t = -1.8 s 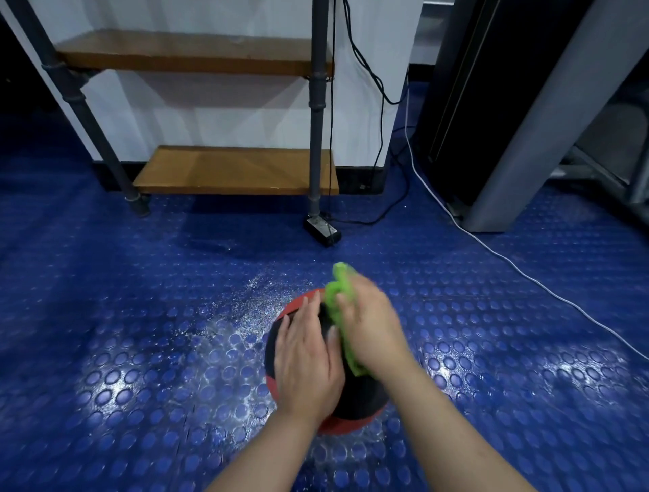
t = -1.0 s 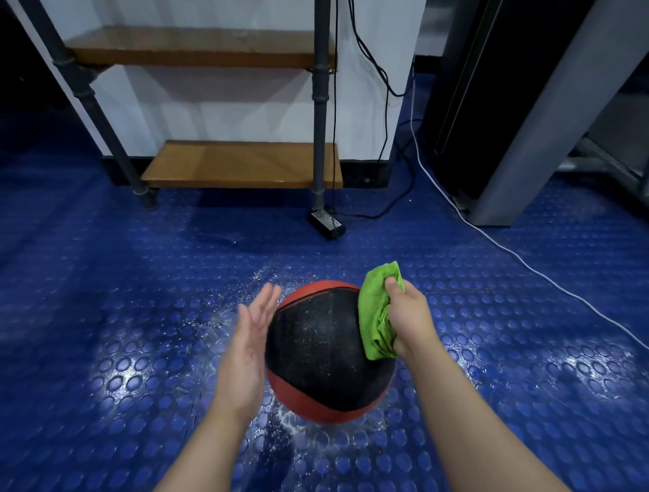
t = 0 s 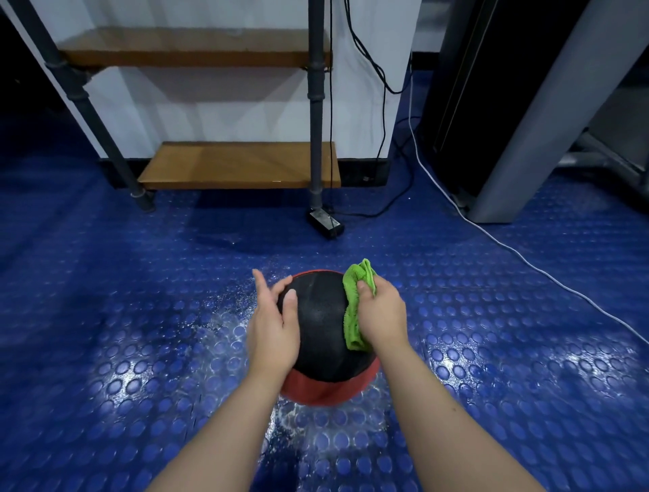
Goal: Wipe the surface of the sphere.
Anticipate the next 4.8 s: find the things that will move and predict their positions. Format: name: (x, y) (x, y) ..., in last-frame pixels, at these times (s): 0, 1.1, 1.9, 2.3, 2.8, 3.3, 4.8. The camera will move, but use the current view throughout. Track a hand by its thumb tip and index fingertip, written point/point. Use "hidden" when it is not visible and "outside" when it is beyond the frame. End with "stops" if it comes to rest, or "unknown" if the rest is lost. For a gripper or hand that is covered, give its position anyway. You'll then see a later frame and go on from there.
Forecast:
red and black medicine ball: (322, 338) (302, 328) (289, 330) (263, 351) (333, 353) (296, 355) (294, 325)
green cloth: (356, 302) (359, 315) (339, 289) (331, 332) (397, 335) (344, 322) (316, 280)
left hand: (292, 286)/(260, 262) (288, 278)/(291, 262) (258, 290)/(263, 274) (198, 327)/(226, 327) (272, 322)/(297, 329) (289, 320)/(290, 290) (269, 266)/(262, 260)
right hand: (365, 280)/(357, 287) (361, 295)/(353, 296) (338, 280)/(332, 279) (329, 308)/(319, 310) (395, 309)/(379, 308) (346, 293)/(329, 298) (317, 286)/(323, 264)

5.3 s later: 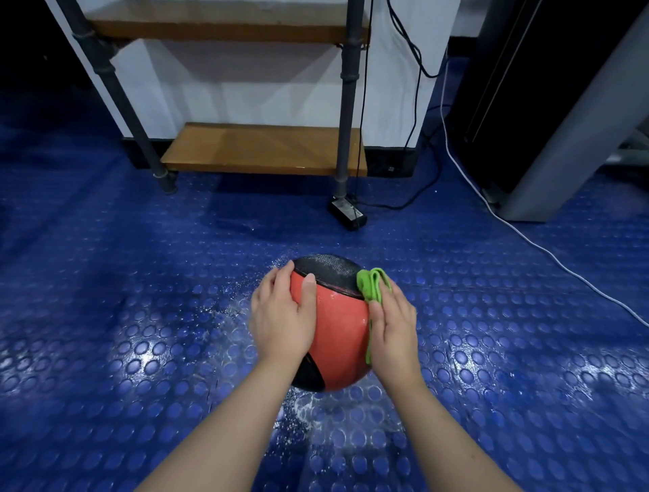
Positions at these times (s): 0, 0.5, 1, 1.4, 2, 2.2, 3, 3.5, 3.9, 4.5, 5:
red and black medicine ball: (323, 324) (333, 326) (325, 335) (324, 347) (328, 351) (331, 349) (332, 359) (330, 365) (325, 361) (325, 352) (329, 355)
green cloth: (371, 289) (385, 319) (357, 333) (344, 326) (346, 323) (363, 305) (360, 308) (348, 310) (361, 300) (354, 310) (350, 317)
left hand: (307, 275)/(292, 261) (331, 273)/(314, 258) (312, 286)/(280, 268) (314, 309)/(290, 282) (316, 306)/(300, 282) (326, 312)/(308, 285) (321, 331)/(319, 293) (303, 316)/(306, 291) (310, 305)/(316, 283) (306, 296)/(314, 277) (304, 303)/(311, 280)
right hand: (373, 297)/(374, 273) (386, 324)/(388, 297) (359, 346)/(356, 315) (336, 353)/(346, 303) (334, 350)/(337, 302) (370, 298)/(374, 274) (365, 281)/(361, 273) (351, 292)/(350, 273) (368, 291)/(368, 276) (352, 284)/(358, 268) (350, 290)/(349, 276)

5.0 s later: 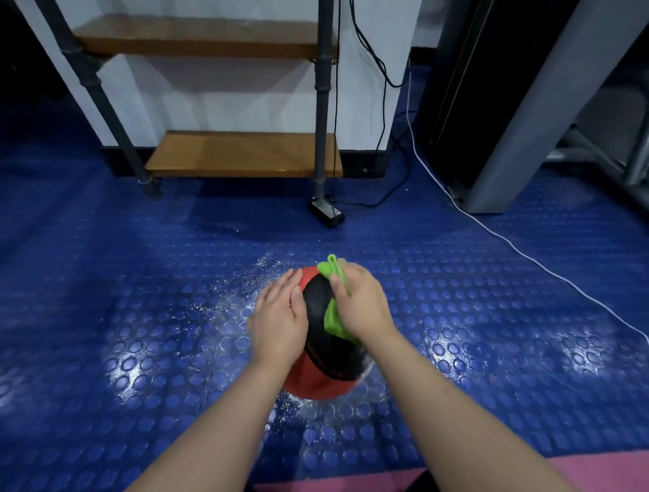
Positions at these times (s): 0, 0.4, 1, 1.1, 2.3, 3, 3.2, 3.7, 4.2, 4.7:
red and black medicine ball: (316, 333) (312, 332) (317, 333) (317, 332) (274, 333) (343, 346) (354, 346) (326, 333) (337, 313) (337, 313)
green cloth: (334, 299) (322, 302) (332, 307) (343, 296) (330, 298) (408, 332) (416, 323) (367, 271) (356, 270) (340, 260)
left hand: (293, 287)/(297, 269) (289, 280)/(296, 267) (290, 289)/(292, 271) (291, 289)/(292, 272) (213, 299)/(234, 309) (291, 303)/(317, 311) (301, 302)/(314, 310) (274, 293)/(277, 280) (306, 271)/(296, 264) (308, 273)/(302, 263)
right hand: (332, 275)/(331, 264) (325, 306)/(321, 281) (339, 306)/(335, 283) (350, 285)/(347, 266) (324, 270)/(315, 286) (408, 305)/(389, 304) (409, 297)/(396, 301) (374, 240)/(370, 256) (357, 255)/(361, 242) (340, 246)/(340, 243)

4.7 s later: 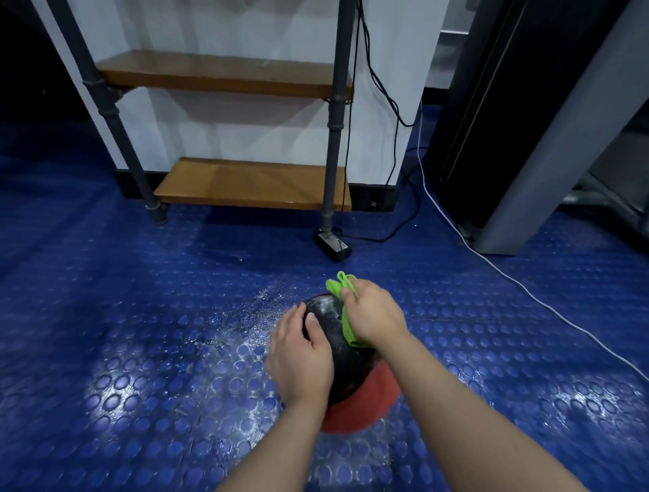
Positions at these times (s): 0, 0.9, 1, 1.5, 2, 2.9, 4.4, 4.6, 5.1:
red and black medicine ball: (339, 363) (334, 377) (336, 381) (339, 389) (336, 391) (310, 385) (301, 393) (305, 394) (308, 395)
green cloth: (344, 302) (348, 339) (360, 350) (339, 327) (331, 359) (309, 387) (293, 340) (286, 369) (260, 367)
left hand: (309, 318)/(304, 304) (307, 322)/(317, 309) (313, 321)/(310, 303) (307, 340)/(311, 318) (294, 345)/(304, 326) (305, 369)/(292, 331) (304, 304)/(304, 305) (297, 345)/(309, 326) (256, 335)/(268, 325)
right hand: (345, 287)/(345, 283) (346, 336)/(350, 308) (359, 339)/(359, 310) (328, 300)/(333, 305) (305, 318)/(309, 304) (339, 315)/(339, 308) (337, 325)/(338, 313) (340, 325)/(335, 315) (358, 336)/(361, 336)

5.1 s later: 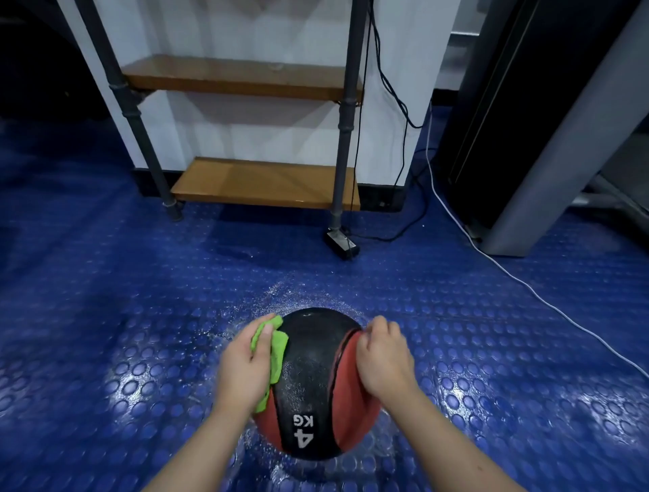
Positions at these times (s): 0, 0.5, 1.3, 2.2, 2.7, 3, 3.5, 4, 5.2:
red and black medicine ball: (316, 383) (330, 382) (324, 375) (338, 366) (350, 353) (345, 354) (348, 358) (333, 370) (325, 364)
green cloth: (272, 355) (340, 325) (306, 366) (327, 343) (368, 300) (352, 315) (381, 315) (409, 325) (388, 389)
left hand: (268, 324)/(279, 316) (351, 304)/(353, 310) (310, 354)/(304, 329) (326, 432)/(311, 322) (377, 405)/(327, 300) (380, 398)/(330, 302) (330, 415)/(319, 300) (326, 391)/(280, 338) (293, 372)/(286, 308)
right hand: (365, 329)/(367, 329) (360, 323)/(356, 309) (361, 311)/(358, 303) (339, 311)/(345, 293) (366, 285)/(363, 289) (355, 318)/(355, 298) (381, 301)/(380, 311) (409, 300)/(396, 290) (393, 365)/(382, 356)

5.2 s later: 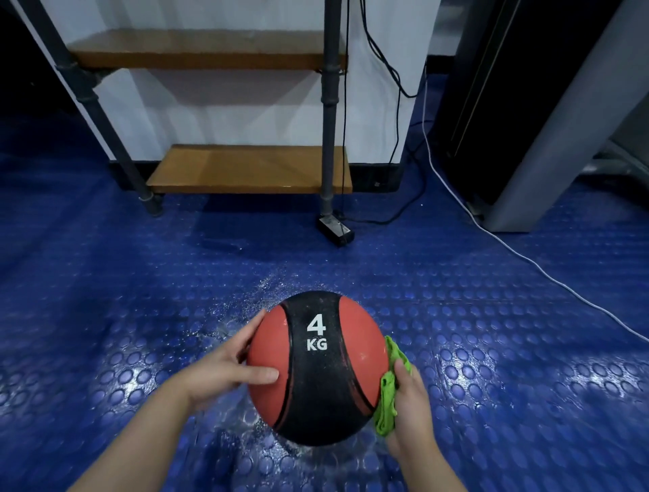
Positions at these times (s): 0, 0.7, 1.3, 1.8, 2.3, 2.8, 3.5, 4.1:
red and black medicine ball: (318, 367) (322, 369) (317, 363) (298, 361) (315, 372) (325, 379) (322, 376) (340, 372)
green cloth: (389, 387) (381, 339) (373, 362) (383, 349) (344, 321) (323, 314) (335, 309) (318, 323)
left hand: (278, 384)/(273, 308) (299, 320)/(286, 300) (296, 305)/(289, 292) (254, 316)/(260, 304) (278, 330)/(277, 309) (310, 336)/(300, 311) (307, 332)/(296, 308) (370, 421)/(291, 325)
right hand: (393, 361)/(382, 352) (374, 308)/(369, 320) (384, 352)/(380, 334) (403, 326)/(388, 316) (330, 288)/(327, 290) (328, 312)/(320, 302) (335, 295)/(325, 297) (303, 315)/(303, 302)

